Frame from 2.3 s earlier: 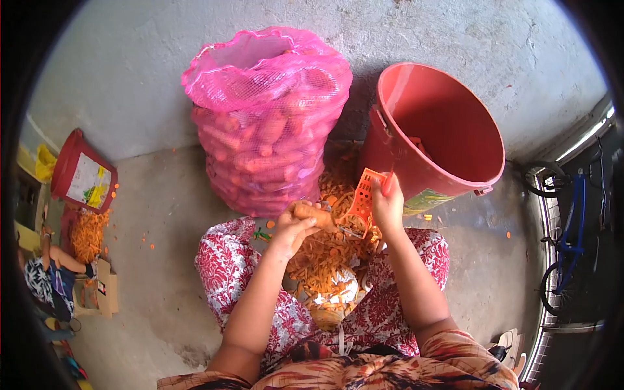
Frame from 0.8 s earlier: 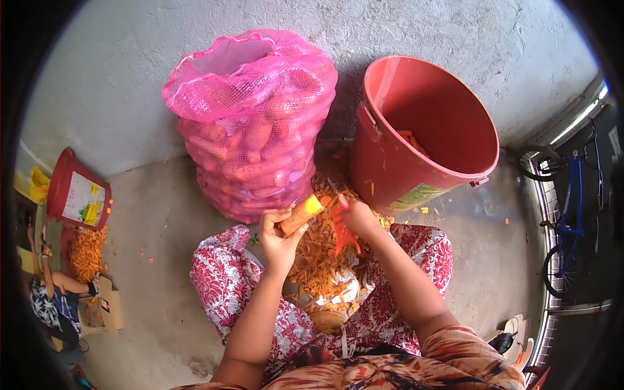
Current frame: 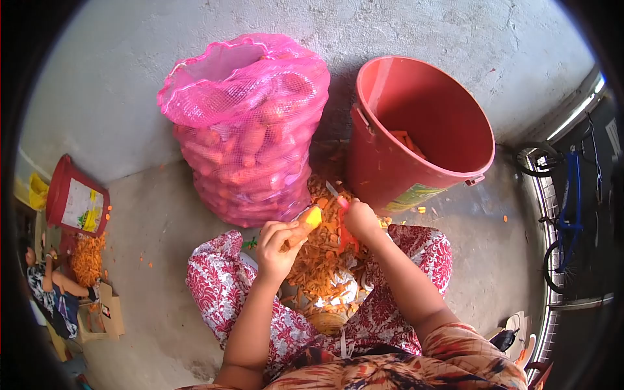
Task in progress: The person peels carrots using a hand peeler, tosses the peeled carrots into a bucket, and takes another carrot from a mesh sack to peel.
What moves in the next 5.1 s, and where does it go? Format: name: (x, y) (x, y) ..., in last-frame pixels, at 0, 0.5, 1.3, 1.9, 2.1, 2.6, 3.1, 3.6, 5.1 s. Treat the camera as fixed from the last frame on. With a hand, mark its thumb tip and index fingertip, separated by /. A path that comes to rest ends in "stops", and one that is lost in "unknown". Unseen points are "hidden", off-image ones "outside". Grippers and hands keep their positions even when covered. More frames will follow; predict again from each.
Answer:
carrot: (304, 223) (289, 218) (282, 233) (309, 249) (310, 248) (312, 246) (308, 247) (302, 236) (307, 251)
orange plastic peeler: (347, 232) (323, 259) (334, 218) (325, 206) (354, 184) (336, 194) (317, 221) (346, 194) (315, 222)
small red-handled knife: (338, 197) (307, 222) (352, 188) (351, 186) (388, 166) (365, 177) (349, 195) (381, 167) (347, 196)
left hand: (302, 238)/(294, 232) (292, 226)/(276, 223) (268, 216)/(287, 217) (305, 228)/(317, 231) (306, 234)/(319, 234) (307, 230)/(318, 236) (298, 224)/(314, 220) (295, 223)/(309, 221) (298, 227)/(317, 234)
right hand: (347, 211)/(353, 210) (320, 235)/(324, 229) (336, 192)/(339, 193) (339, 181)/(346, 179) (370, 163)/(374, 165) (354, 172)/(360, 171) (332, 195)/(335, 192) (358, 168)/(361, 166) (328, 196)/(333, 192)

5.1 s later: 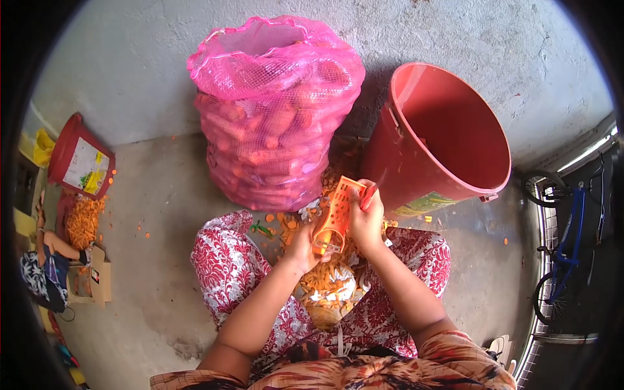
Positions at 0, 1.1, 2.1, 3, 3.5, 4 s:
orange plastic peeler: (336, 214) (370, 189) (346, 208) (333, 214) (362, 193) (363, 196)
small red-handled knife: (371, 192) (411, 177) (386, 191) (367, 190) (401, 177) (407, 174)
right hand: (354, 189)/(358, 186) (391, 171)/(392, 171) (361, 187)/(365, 185) (348, 190)/(352, 187) (381, 174)/(382, 171) (381, 170)/(379, 171)

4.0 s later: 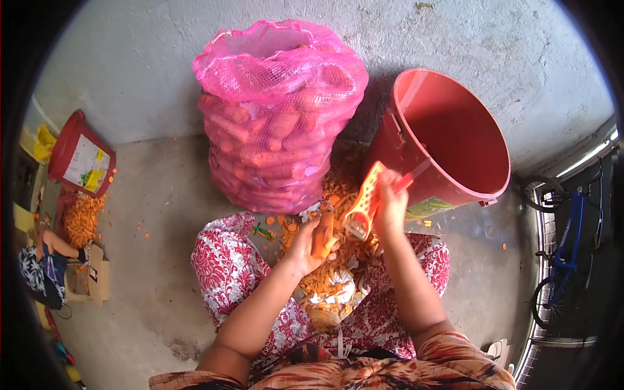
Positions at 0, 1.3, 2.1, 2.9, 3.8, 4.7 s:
carrot: (324, 237) (325, 243) hidden hidden (331, 199) (322, 241)
orange plastic peeler: (366, 200) (344, 213) (384, 188) (369, 217) (368, 201) (360, 198)
small red-handled knife: (409, 178) (380, 194) (422, 178) (383, 203) (389, 188) (403, 190)
left hand: (318, 218)/(333, 222) (318, 221)/(336, 224) (300, 220)/(306, 225) (330, 209)/(324, 201) (327, 187)/(341, 187) (315, 217)/(333, 221)
right hand: (384, 174)/(382, 175) (357, 191)/(361, 188) (405, 171)/(405, 172) (378, 206)/(383, 199) (378, 185)/(384, 185) (371, 184)/(379, 177)

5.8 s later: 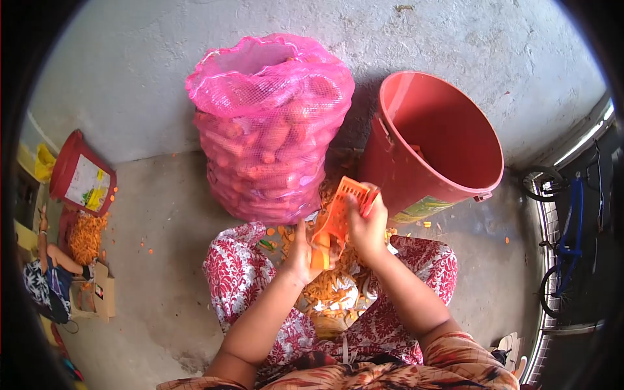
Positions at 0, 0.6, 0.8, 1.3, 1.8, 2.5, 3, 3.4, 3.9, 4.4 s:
carrot: (320, 251) (324, 255) (326, 257) (329, 261) (331, 258) (329, 247) (302, 217) (303, 217) (305, 222) (310, 225)
orange plastic peeler: (337, 212) (340, 214) (391, 183) (385, 184) (384, 187) (380, 191) (349, 247) (338, 255) stops
small red-handled knife: (372, 198) (378, 197) (427, 174) (428, 172) (425, 174) (420, 180) (343, 219) (329, 228) stops
left hand: (300, 216)/(332, 228) (315, 220)/(339, 245) (325, 233)/(339, 258) (331, 238)/(340, 267) (328, 233)/(346, 257) (326, 228)/(340, 239) (301, 220)/(296, 207) (303, 225)/(298, 209) (305, 229)/(299, 217) (316, 238)/(309, 225)
right hand: (349, 197)/(357, 190) (353, 196)/(361, 188) (407, 166)/(408, 164) (398, 168)/(399, 164) (397, 171)/(399, 167) (393, 176)/(396, 171) (342, 233)/(343, 223) (330, 241)/(330, 233) (331, 241)/(332, 235) (333, 239)/(338, 233)

